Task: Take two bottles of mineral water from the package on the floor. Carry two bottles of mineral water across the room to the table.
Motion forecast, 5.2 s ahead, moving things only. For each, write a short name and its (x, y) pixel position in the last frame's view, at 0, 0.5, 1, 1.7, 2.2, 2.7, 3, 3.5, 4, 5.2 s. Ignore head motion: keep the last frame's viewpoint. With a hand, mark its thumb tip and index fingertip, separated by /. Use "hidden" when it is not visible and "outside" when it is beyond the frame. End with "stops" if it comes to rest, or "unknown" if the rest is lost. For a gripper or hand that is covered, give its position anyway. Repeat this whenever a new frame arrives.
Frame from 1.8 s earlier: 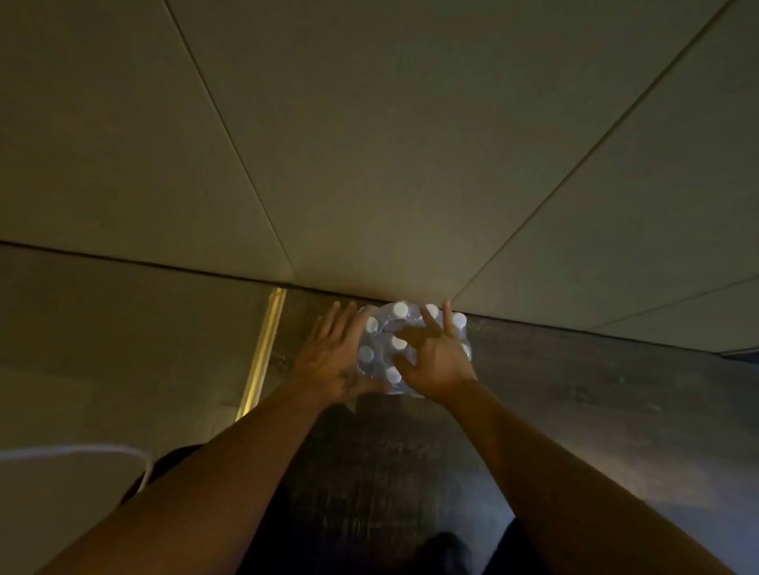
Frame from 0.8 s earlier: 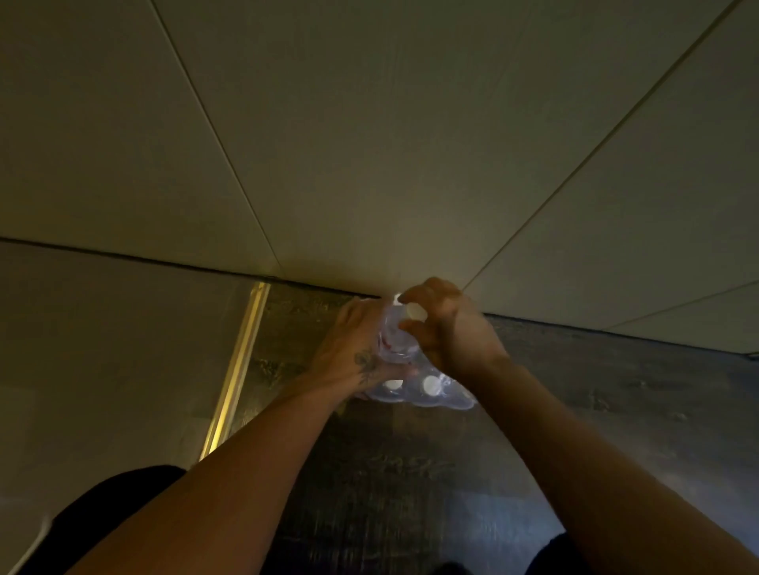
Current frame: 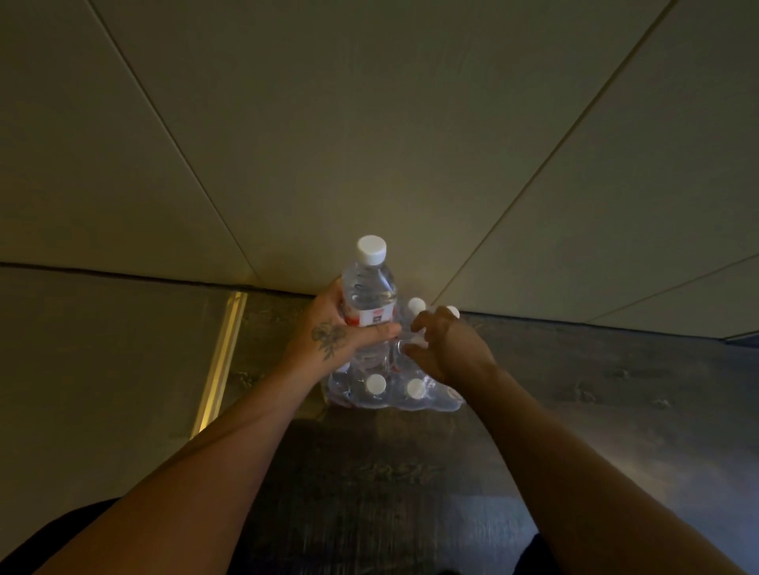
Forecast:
clear water bottle with red and white label: (371, 308) (369, 302) (371, 297) (381, 300) (385, 294) (362, 294) (348, 292) (331, 254) hidden hidden
clear water bottle with red and white label: (410, 353) (406, 349) (438, 295) (431, 281) (431, 281) (430, 261) (424, 278) (498, 239) hidden hidden
left hand: (400, 330)/(373, 287) (400, 325)/(379, 282) (401, 323)/(378, 279) (411, 325)/(390, 280) (414, 314)/(395, 271) (391, 303)/(363, 269) (376, 333)/(350, 274) (385, 306)/(334, 257) unknown
right hand: (404, 345)/(415, 327) (405, 335)/(414, 313) (453, 251)/(479, 255) (413, 284)/(430, 250) (398, 304)/(422, 271) (402, 305)/(419, 271) (402, 318)/(409, 297) (464, 296)/(456, 274) unknown

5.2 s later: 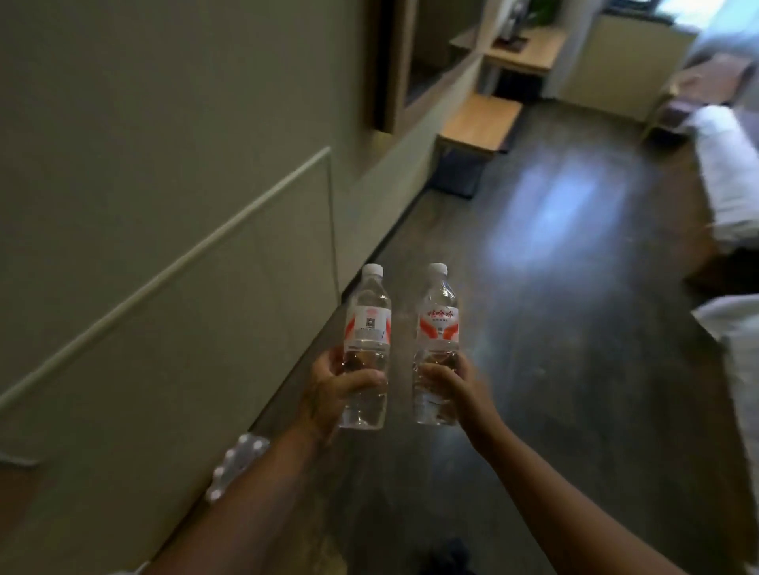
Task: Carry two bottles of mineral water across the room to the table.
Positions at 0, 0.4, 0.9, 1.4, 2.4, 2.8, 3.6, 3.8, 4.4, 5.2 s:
clear water bottle with red and white label: (366, 346) (537, 335) (599, 282) (591, 193) (615, 98) (611, 71) (608, 44) (606, 38) (602, 23) (599, 11)
clear water bottle with red and white label: (438, 344) (614, 358) (648, 305) (636, 210) (652, 104) (641, 81) (634, 48) (630, 42) (624, 29) (616, 16)
left hand: (384, 381)/(366, 350) (556, 367)/(522, 336) (622, 303)/(581, 288) (604, 198)/(577, 201) (626, 98)/(604, 108) (619, 69)/(603, 80) (615, 43)/(602, 52) (612, 38)/(601, 45) (607, 22)/(597, 30) (605, 9)/(596, 17)
right hand: (425, 369)/(426, 353) (601, 373)/(593, 363) (640, 316)/(630, 313) (628, 212)/(624, 220) (648, 103)/(642, 114) (637, 80)/(634, 90) (631, 45)/(627, 56) (630, 38)/(624, 52) (620, 28)/(619, 36) (615, 14)/(612, 24)

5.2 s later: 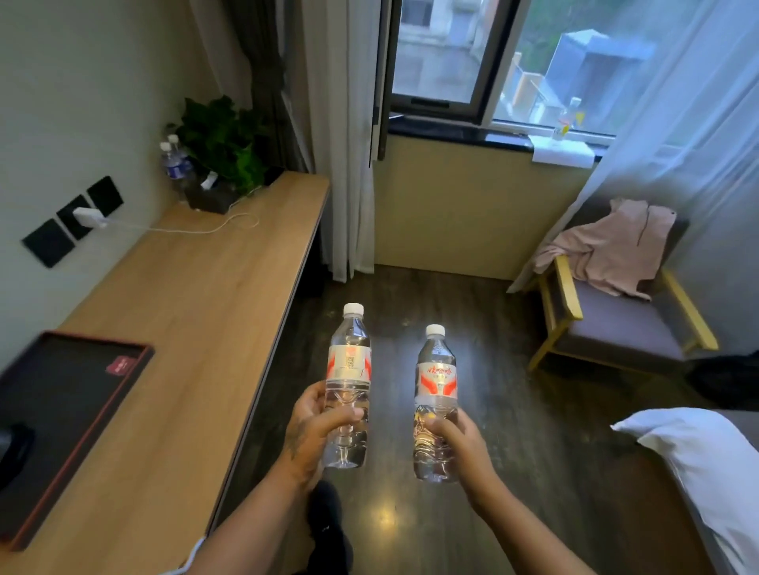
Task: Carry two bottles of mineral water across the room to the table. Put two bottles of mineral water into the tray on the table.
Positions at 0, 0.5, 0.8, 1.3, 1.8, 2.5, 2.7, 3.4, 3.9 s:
clear water bottle with red and white label: (347, 384) (344, 266) (342, 246) (240, 264) (120, 371) (93, 343) (59, 332) outside (5, 356)
clear water bottle with red and white label: (435, 401) (412, 282) (407, 254) (308, 239) (196, 299) (143, 293) (110, 289) (4, 312) (37, 329)
left hand: (363, 419)/(346, 385) (351, 281)/(342, 273) (350, 258)/(340, 254) (264, 269)/(240, 277) (172, 357)/(134, 384) (131, 335)/(108, 358) (91, 326)/(73, 345) (22, 344)/outside (39, 354)/outside
right hand: (424, 429)/(425, 414) (399, 291)/(404, 296) (398, 260)/(400, 266) (314, 247)/(307, 252) (210, 314)/(200, 314) (156, 297)/(150, 311) (125, 297)/(122, 306) (26, 326)/(6, 320) (43, 344)/(18, 336)

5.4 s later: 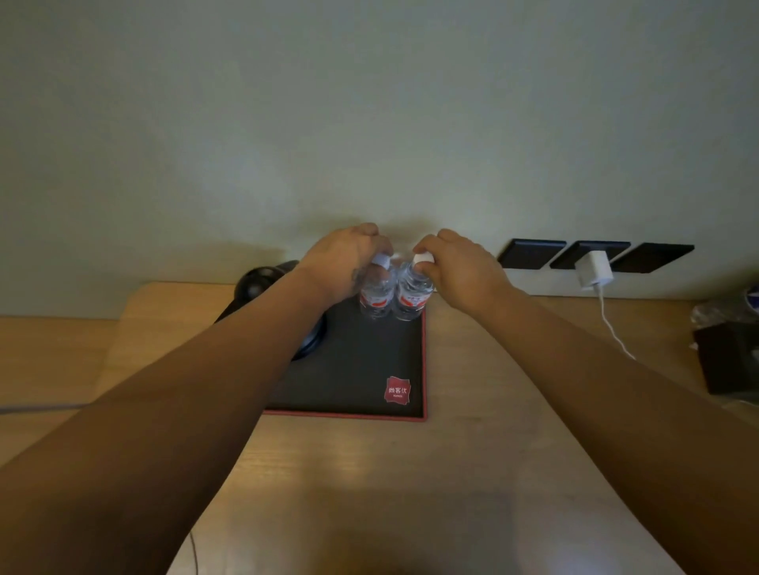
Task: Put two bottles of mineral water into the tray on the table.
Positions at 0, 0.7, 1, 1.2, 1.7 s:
left hand: (385, 267)/(389, 248) (380, 283)/(380, 256) (381, 281)/(381, 257) (382, 281)/(381, 257) (378, 288)/(378, 259)

